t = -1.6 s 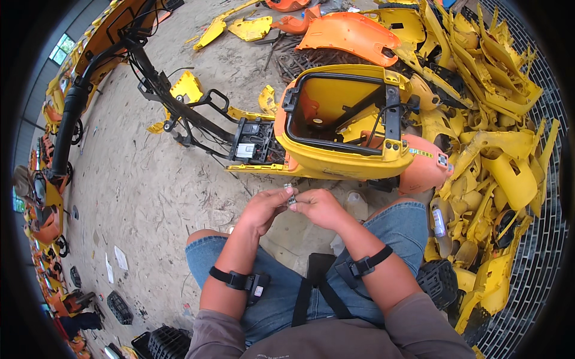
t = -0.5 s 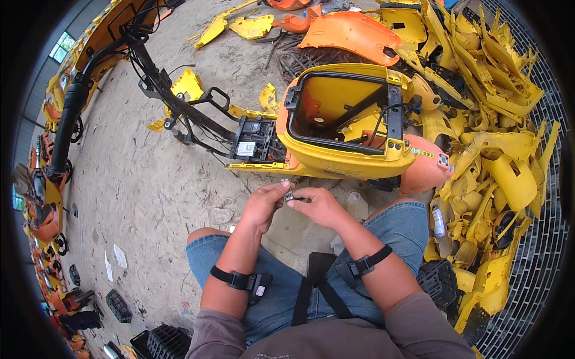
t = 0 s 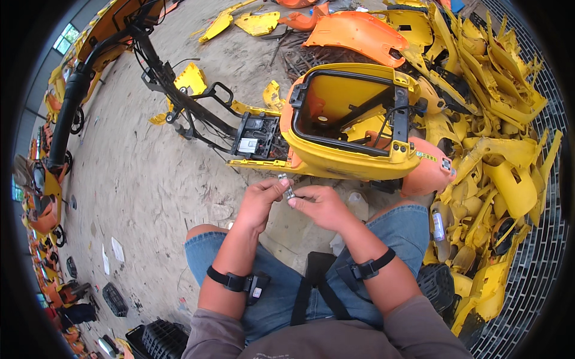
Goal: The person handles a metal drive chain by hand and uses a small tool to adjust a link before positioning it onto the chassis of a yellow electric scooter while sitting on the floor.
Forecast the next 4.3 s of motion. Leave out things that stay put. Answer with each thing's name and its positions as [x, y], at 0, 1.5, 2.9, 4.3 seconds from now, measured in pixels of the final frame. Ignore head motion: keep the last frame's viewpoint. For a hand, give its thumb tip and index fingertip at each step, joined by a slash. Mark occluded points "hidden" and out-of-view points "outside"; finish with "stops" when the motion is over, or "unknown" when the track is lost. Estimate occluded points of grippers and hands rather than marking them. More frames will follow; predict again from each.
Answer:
short metal drive chain: [287, 188] [292, 185] [291, 190] [255, 191]
left hand: [287, 181]/[292, 183] [290, 184]/[297, 183] [279, 174]/[286, 175] [241, 185]/[245, 172]
right hand: [291, 202]/[293, 197] [294, 200]/[296, 195] [289, 203]/[294, 199] [271, 205]/[266, 189]

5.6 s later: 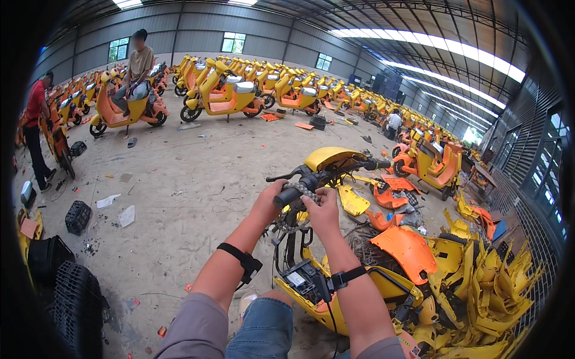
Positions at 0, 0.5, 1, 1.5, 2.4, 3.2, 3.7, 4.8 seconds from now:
short metal drive chain: [304, 191] [303, 193] [304, 194] [308, 199] [289, 206] [277, 210] [272, 213] [271, 213]
black scooter handlebar: [338, 171] [338, 171] [338, 171] [339, 168] [331, 169] [324, 177] stops
left hand: [285, 197]/[286, 185] [295, 201]/[295, 197] [298, 207]/[297, 202] [302, 210]/[300, 202] [283, 219]/[274, 199] [264, 187]/[259, 187] [259, 189]/[258, 188] [254, 187]/[255, 185]
right hand: [304, 198]/[316, 192] [301, 207]/[300, 209] [300, 203]/[303, 204] [301, 208]/[304, 208] [285, 221]/[287, 220] [280, 233]/[282, 227] [278, 235]/[278, 229] [271, 229]/[275, 225]

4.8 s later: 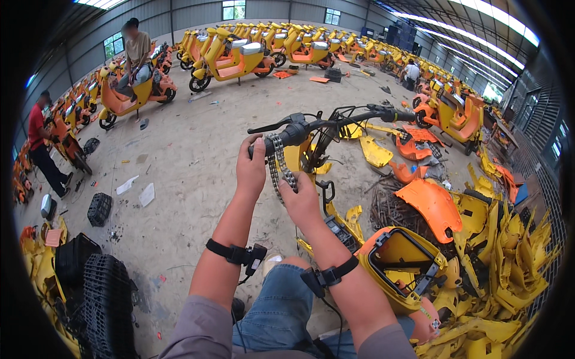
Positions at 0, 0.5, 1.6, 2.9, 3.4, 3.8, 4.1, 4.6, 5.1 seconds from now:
short metal drive chain: [280, 166] [269, 162] [249, 172] [350, 279] [346, 285] [347, 283] [346, 285] stops
left hand: [258, 140]/[261, 138] [258, 141]/[260, 136] [244, 161]/[245, 149] [339, 277]/[342, 272] [337, 282]/[337, 278] [339, 282]/[340, 278] [340, 285]/[341, 280] [338, 287]/[339, 283] [334, 288]/[336, 283]
right hand: [281, 183]/[287, 179] [270, 181]/[266, 177] [246, 158]/[242, 164] [354, 282]/[354, 283] [348, 281]/[349, 286] [349, 280]/[348, 283] [348, 282]/[346, 286] [348, 283]/[346, 287] [340, 294]/[345, 290]

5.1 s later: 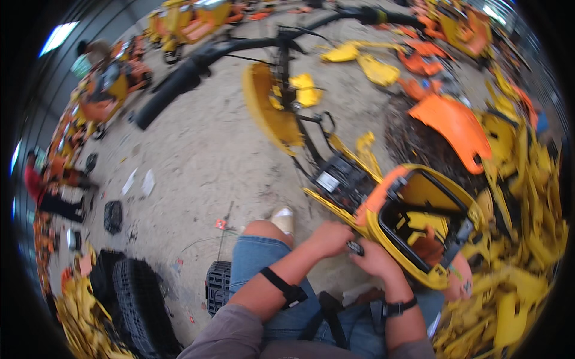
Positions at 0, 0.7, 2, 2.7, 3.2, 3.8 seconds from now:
short metal drive chain: [355, 247] [348, 241] [359, 234] [357, 239] [359, 240] [360, 232]
black scooter handlebar: [282, 41] [282, 41] [282, 41] [284, 40] [288, 35] [298, 26]
left hand: [344, 249]/[344, 242] [341, 243]/[346, 235] [354, 234]/[353, 227] [188, 101]/[166, 78] [183, 110]/[184, 101] [205, 89]/[205, 81]
right hand: [351, 257]/[357, 250] [349, 250]/[353, 248] [358, 234]/[356, 235] [355, 231]/[354, 234] [352, 231]/[352, 236] [358, 221]/[360, 228]

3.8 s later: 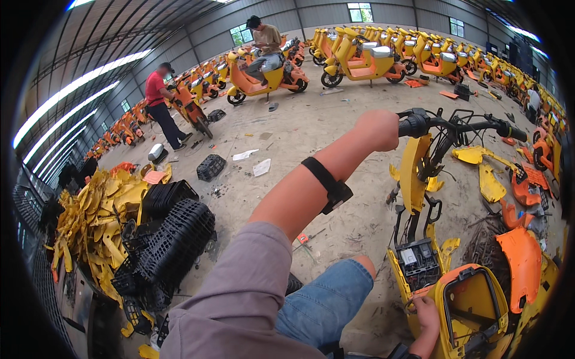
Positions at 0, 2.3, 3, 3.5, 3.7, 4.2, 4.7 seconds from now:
short metal drive chain: [411, 306] [417, 289] [416, 297] [416, 286] stops
left hand: [387, 138]/[388, 132] [402, 147]/[409, 117] [414, 280]/[411, 274] [415, 276]/[417, 280] [417, 275]/[417, 273] [420, 276]/[421, 267] [417, 276]/[418, 265]
right hand: [416, 296]/[412, 303] [413, 286]/[408, 292] [425, 288]/[414, 290] [418, 290]/[412, 288] [415, 291]/[410, 290] [412, 291]/[409, 292] [408, 294]/[410, 293]

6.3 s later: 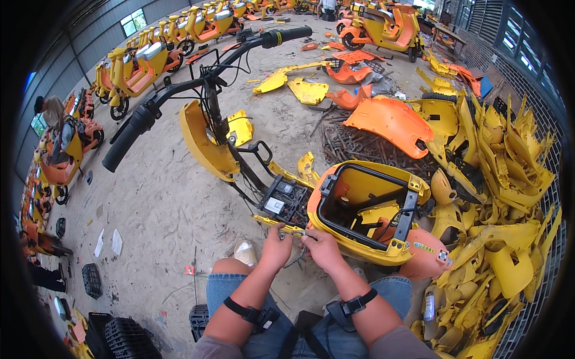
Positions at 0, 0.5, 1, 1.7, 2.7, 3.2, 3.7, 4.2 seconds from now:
short metal drive chain: [296, 244] [308, 244] hidden hidden hidden [315, 257] hidden hidden
left hand: [288, 237]/[281, 227] [289, 230]/[284, 217] [303, 230]/[297, 208] [300, 223]/[292, 202] [276, 218]/[263, 201] [290, 223]/[286, 211] [293, 222]/[291, 211] [300, 222]/[298, 213]
right hand: [303, 238]/[300, 237] [308, 237]/[304, 236] [303, 235]/[304, 224] [299, 244]/[301, 243] [315, 264]/[319, 262] [314, 246]/[313, 247] [314, 248]/[316, 243] [311, 243]/[313, 237]

